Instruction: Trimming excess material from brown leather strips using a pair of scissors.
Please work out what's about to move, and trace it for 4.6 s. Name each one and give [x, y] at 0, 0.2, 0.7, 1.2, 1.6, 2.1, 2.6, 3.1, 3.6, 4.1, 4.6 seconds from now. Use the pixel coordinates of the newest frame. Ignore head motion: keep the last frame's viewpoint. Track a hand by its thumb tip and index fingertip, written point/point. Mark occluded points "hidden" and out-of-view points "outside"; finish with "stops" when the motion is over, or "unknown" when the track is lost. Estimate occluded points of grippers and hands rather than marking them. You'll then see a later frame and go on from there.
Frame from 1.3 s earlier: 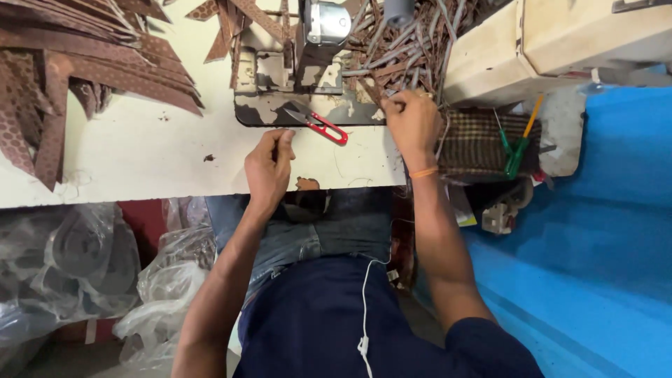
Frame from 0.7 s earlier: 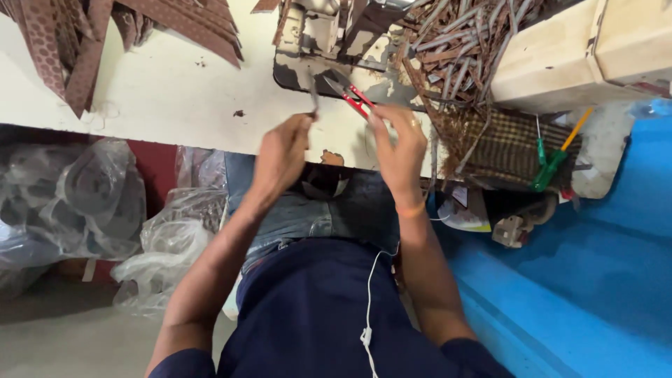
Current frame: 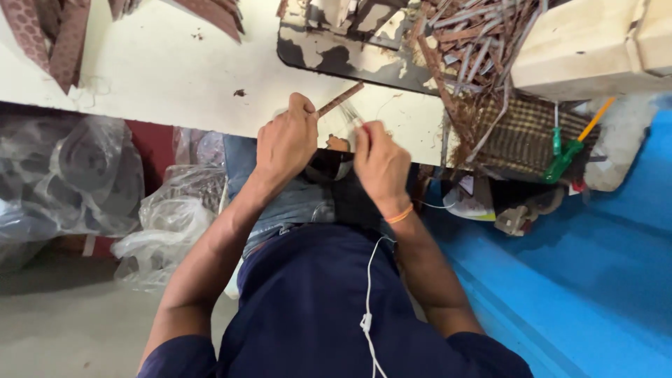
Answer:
red thread snips: [357, 122] [332, 131] [352, 121] [421, 91] stops
thin brown leather strip: [336, 102] [327, 104] [326, 105] [332, 107] [334, 128] [340, 126] [343, 121] [355, 137] [344, 125] [361, 113] [395, 130]
left hand: [313, 112]/[304, 108] [309, 114]/[300, 108] [312, 114]/[300, 111] [316, 122]/[309, 123] [317, 128]/[323, 135] [307, 135]/[312, 134] [309, 136]/[317, 137] [332, 159]/[341, 173] [321, 152]/[331, 167] [327, 140]/[334, 148] [354, 131]/[352, 150]
right hand: [357, 128]/[364, 133] [343, 134]/[348, 136] [360, 123]/[365, 128] [339, 126]/[353, 101] [349, 130]/[378, 86] [400, 121]/[389, 130] [366, 134]/[369, 114] [388, 126]/[387, 126] [358, 141]/[359, 122] [399, 93]/[392, 98] [506, 111]/[519, 109]

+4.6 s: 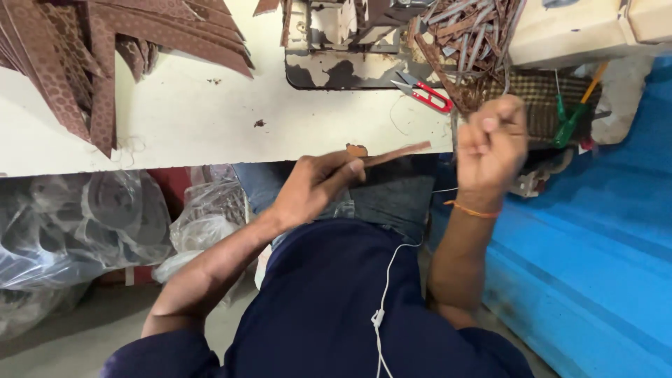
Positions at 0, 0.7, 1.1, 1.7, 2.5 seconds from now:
thin brown leather strip: [391, 155] [349, 104] [382, 113] [294, 118] [348, 117]
left hand: [353, 164]/[355, 178] [328, 123]/[340, 140] [362, 141]/[374, 161] [283, 142]/[285, 160] [326, 149]/[337, 170]
right hand: [494, 117]/[505, 115] [510, 121]/[503, 118] [393, 150]/[389, 146] [560, 89]/[551, 91] [396, 118]/[391, 118]

